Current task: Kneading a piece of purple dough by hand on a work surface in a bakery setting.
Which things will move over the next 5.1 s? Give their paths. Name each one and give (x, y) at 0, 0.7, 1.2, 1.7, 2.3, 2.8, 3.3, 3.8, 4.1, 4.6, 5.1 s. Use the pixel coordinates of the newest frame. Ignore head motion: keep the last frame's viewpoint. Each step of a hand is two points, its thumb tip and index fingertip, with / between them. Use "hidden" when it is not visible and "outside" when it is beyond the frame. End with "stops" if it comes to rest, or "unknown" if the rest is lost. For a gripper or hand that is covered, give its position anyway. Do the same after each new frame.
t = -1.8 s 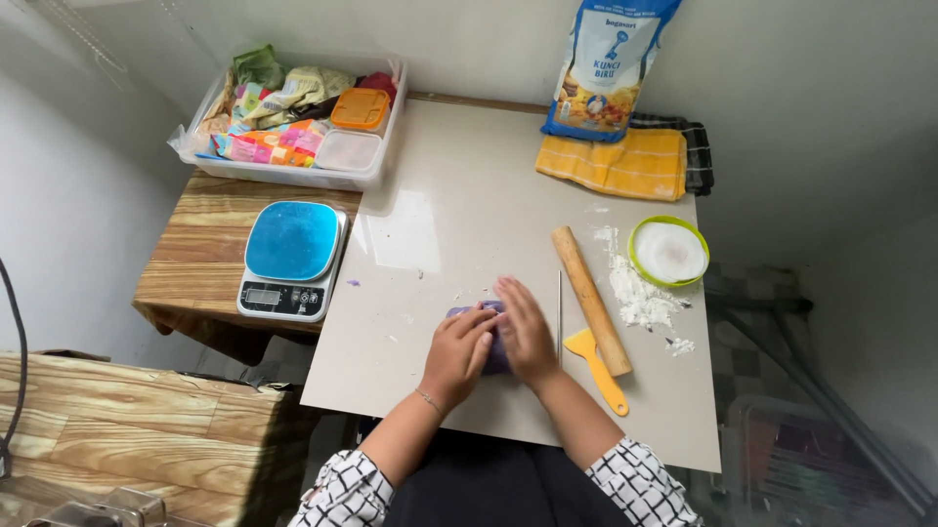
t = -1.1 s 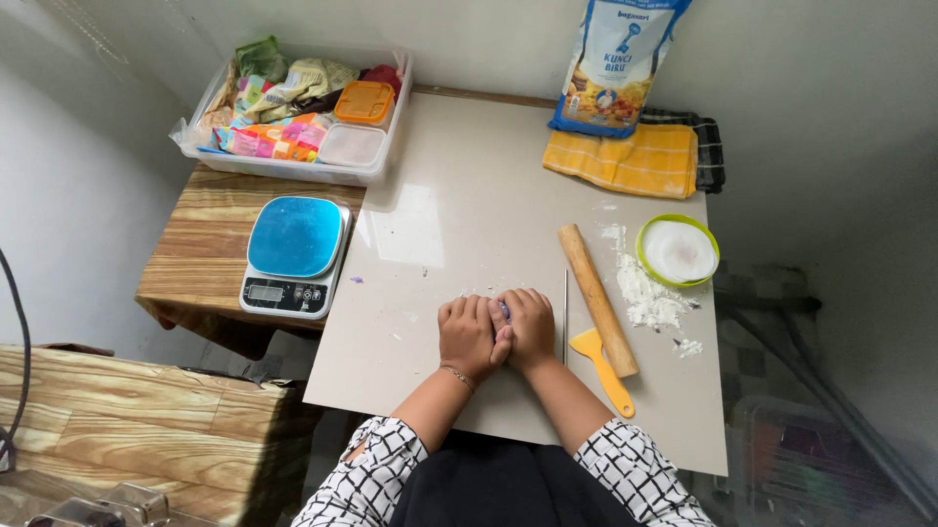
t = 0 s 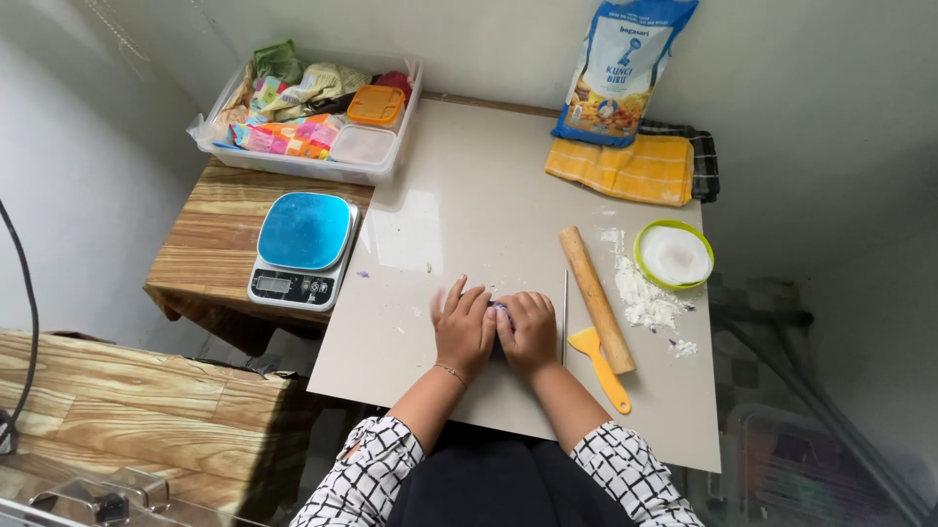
purple dough: (497, 329) (495, 328) (489, 355) (477, 346) (477, 337) (478, 336) (487, 292) (487, 292) (487, 292) (503, 320) (506, 321)
small whitish dough crumb: (428, 268) (428, 268) (428, 268) (428, 268) hidden hidden (513, 330) (527, 347) (534, 346) hidden hidden
left hand: (492, 311)/(489, 297) (492, 320)/(490, 312) (473, 331)/(469, 317) (437, 292)/(436, 288) (439, 293)/(441, 273) (430, 276)/(434, 273) (507, 334)/(506, 310) (518, 345)/(523, 329) (522, 339)/(526, 331) (490, 320)/(483, 307) (490, 325)/(486, 306)
right hand: (498, 314)/(498, 307) (501, 328)/(503, 314) (509, 324)/(512, 301) (482, 335)/(497, 320) (486, 324)/(497, 317) (491, 320)/(497, 306) (534, 317)/(519, 302) (535, 354)/(527, 338) (534, 348)/(534, 342) (696, 309)/(707, 307) (696, 373)/(695, 370)

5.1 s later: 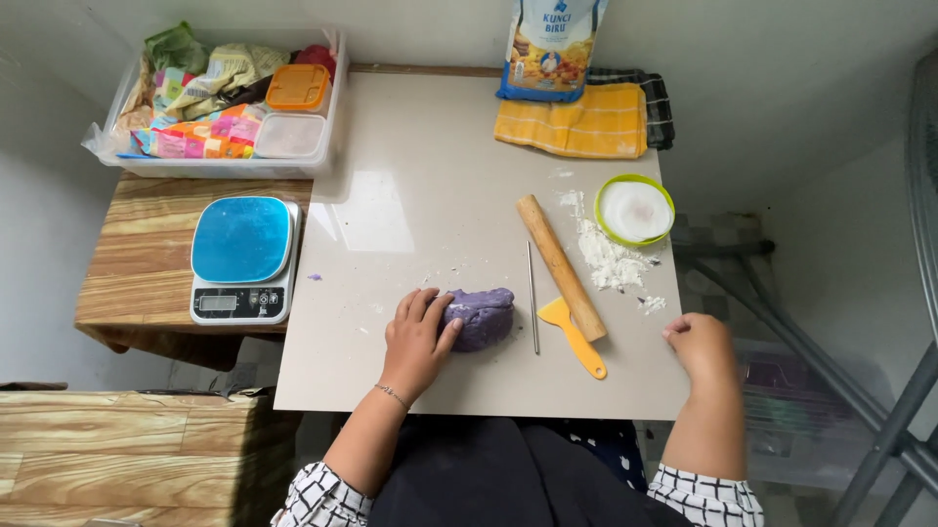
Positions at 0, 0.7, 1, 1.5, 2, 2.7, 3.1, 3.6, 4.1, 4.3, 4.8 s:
purple dough: (472, 318) (471, 320) (452, 313) (461, 325) (462, 318) (467, 331) (470, 334) (463, 323) (466, 311) (481, 320) (371, 301)
left hand: (457, 321)/(451, 300) (460, 323)/(451, 300) (445, 331)/(447, 306) (436, 318)/(439, 314) (466, 322)/(455, 323) (460, 300)/(453, 314) (474, 324)/(461, 307) (486, 350)/(459, 300) (477, 309)/(455, 306) (466, 300)/(453, 306) (335, 287)/(333, 302)
right hand: (672, 334)/(670, 331) (575, 288)/(578, 274) (431, 324)/(444, 293) (459, 335)/(468, 335) (460, 321)/(462, 301) (480, 292)/(488, 315) (476, 309)/(479, 301) (460, 321)/(463, 297) (469, 298)/(467, 289) (526, 287)/(531, 248) (579, 270)/(577, 236)

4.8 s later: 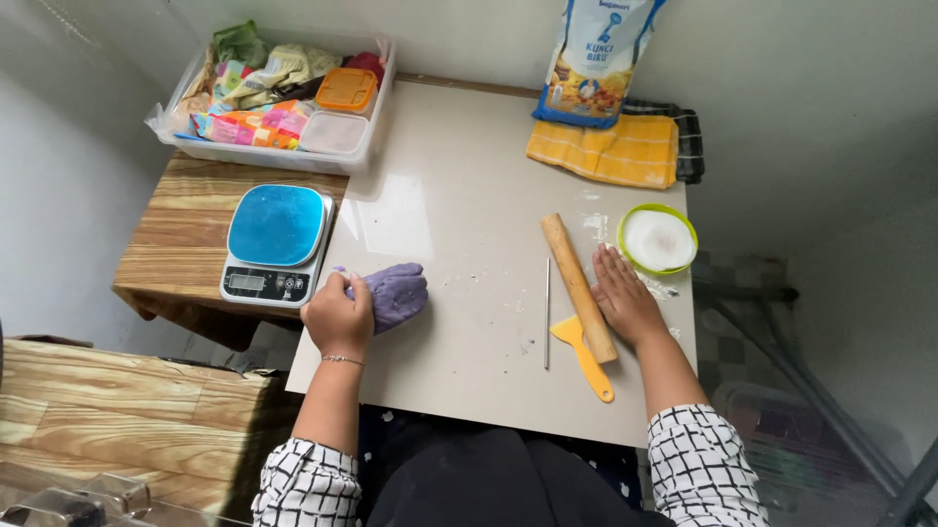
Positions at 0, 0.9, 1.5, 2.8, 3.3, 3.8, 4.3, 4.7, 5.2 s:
purple dough: (387, 297) (367, 292) (372, 292) (362, 308) (362, 308) (362, 308) (362, 308) (377, 291) (378, 292)
yellow plastic scraper: (582, 354) (582, 354) (582, 354) (582, 354) (582, 354) (596, 348) (572, 380) (536, 366) (549, 392)
left hand: (355, 279)/(351, 293) (333, 284)/(333, 296) (339, 279)/(337, 293) (406, 410)/(409, 384) (407, 406)/(420, 397) (515, 346)/(515, 349) (433, 321)/(422, 326) (365, 278)/(357, 266) (366, 276)/(358, 278)
right hand: (593, 290)/(593, 257) (497, 236)/(495, 275) (466, 272)/(456, 264) (532, 357)/(533, 344) (546, 358)/(538, 361) (593, 377)/(605, 367) (593, 391)/(590, 357) (539, 389)/(542, 363) (558, 410)/(561, 392)

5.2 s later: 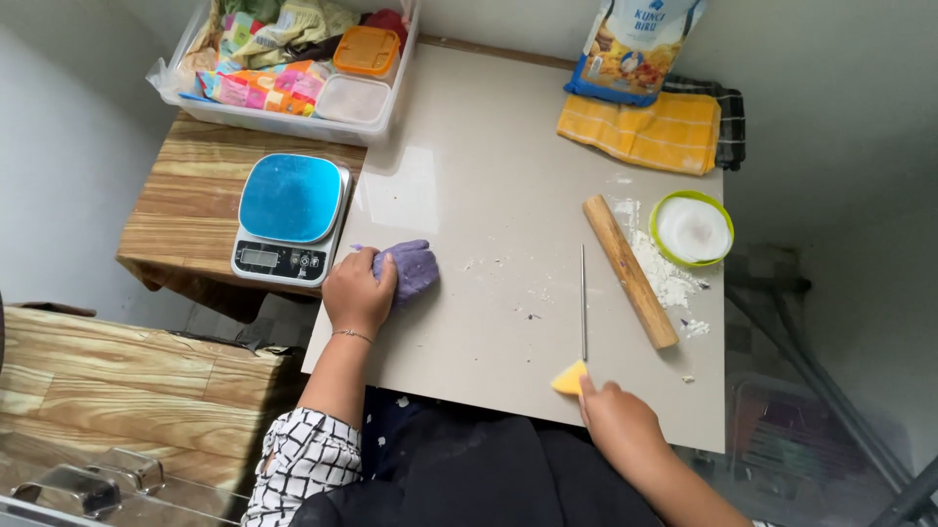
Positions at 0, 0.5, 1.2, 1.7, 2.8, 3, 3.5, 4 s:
yellow plastic scraper: (576, 382) (573, 371) (572, 347) (556, 356) (516, 308) (561, 355) (537, 316) (524, 332)
right hand: (585, 401)/(588, 382) (585, 382)/(587, 371) (581, 359)/(588, 357) (564, 366)/(569, 365) (522, 319)/(526, 313) (569, 369)/(575, 369) (546, 318)/(550, 319) (531, 342)/(532, 335)

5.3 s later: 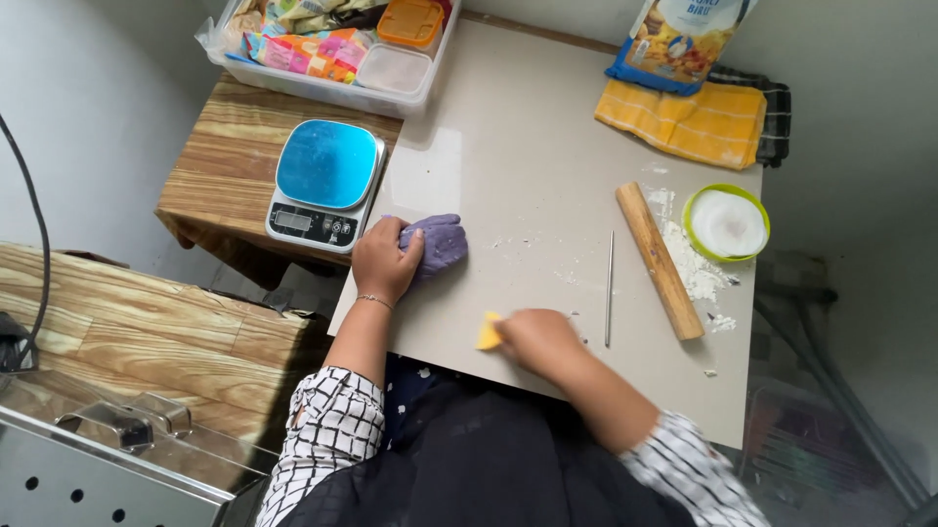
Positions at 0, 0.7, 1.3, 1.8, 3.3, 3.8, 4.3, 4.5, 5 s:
yellow plastic scraper: (494, 334) (555, 306) (544, 361) (684, 382) (671, 363) stops
right hand: (499, 347)/(503, 339) (562, 320)/(560, 307) (555, 375)/(546, 358) (695, 392)/(685, 377) (706, 349)/(706, 357) (760, 360)/(759, 377) (725, 353)/(735, 356) (737, 352)/(730, 341) (676, 307)/(693, 287)

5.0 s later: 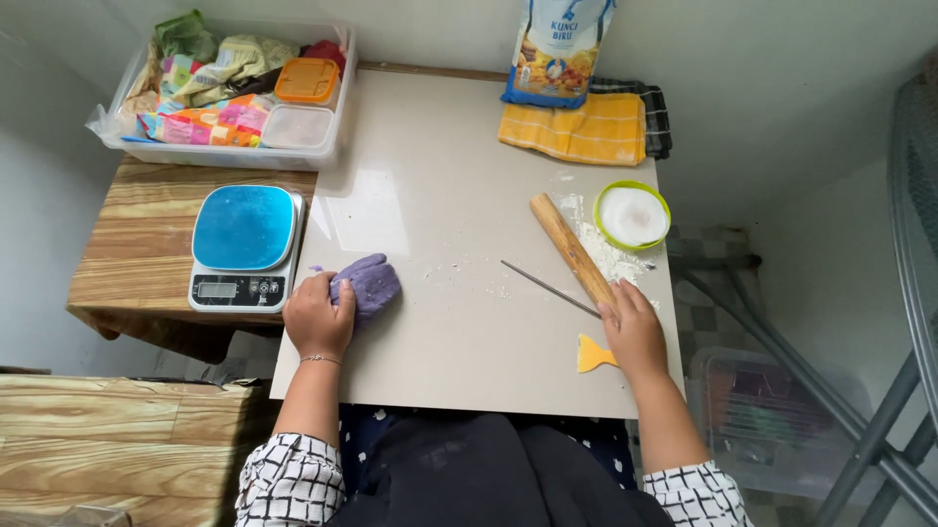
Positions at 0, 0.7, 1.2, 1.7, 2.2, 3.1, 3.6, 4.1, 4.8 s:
purple dough: (362, 288) (341, 286) (325, 283) (333, 282) (337, 283) stops
left hand: (346, 282)/(334, 279) (312, 283)/(312, 285) (289, 283)/(294, 286) (303, 280)/(302, 285) (310, 278)/(307, 283) (315, 277)/(310, 284) stops
right hand: (600, 306)/(612, 284) (602, 266)/(585, 242) (612, 255)/(597, 246) (496, 229)/(479, 251) (562, 238)/(547, 226) (641, 267)/(624, 261) (579, 275)/(581, 258) (507, 324)/(516, 288) (441, 300)/(469, 262)

